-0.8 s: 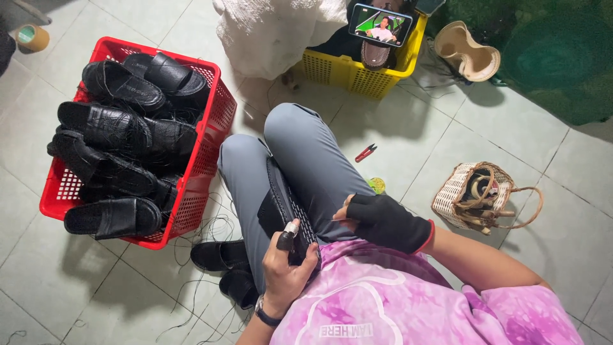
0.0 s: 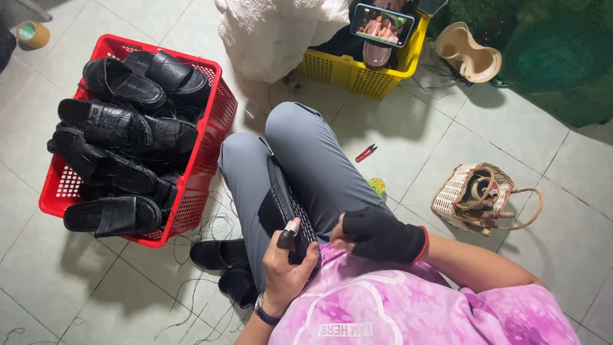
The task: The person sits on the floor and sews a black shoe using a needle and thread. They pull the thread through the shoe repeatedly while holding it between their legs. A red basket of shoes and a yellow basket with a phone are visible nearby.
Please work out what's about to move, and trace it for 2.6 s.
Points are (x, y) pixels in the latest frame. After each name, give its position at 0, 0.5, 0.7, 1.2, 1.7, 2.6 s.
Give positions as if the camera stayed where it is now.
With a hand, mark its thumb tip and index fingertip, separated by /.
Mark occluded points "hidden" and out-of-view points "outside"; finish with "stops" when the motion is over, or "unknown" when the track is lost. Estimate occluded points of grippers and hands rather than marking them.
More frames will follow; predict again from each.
sewing needle with thread: (340, 223) (344, 213) (353, 193) (340, 197) (314, 225) (310, 249)
left hand: (315, 247)/(298, 220) (310, 249)/(301, 238) (306, 252)/(297, 235) (308, 251)/(292, 227) (304, 253)/(291, 228) (305, 263)/(293, 233)
right hand: (339, 245)/(339, 243) (334, 232)/(331, 232) (339, 201)/(335, 202) (342, 224)/(332, 211) (321, 262)/(320, 249) (319, 270)/(315, 274)

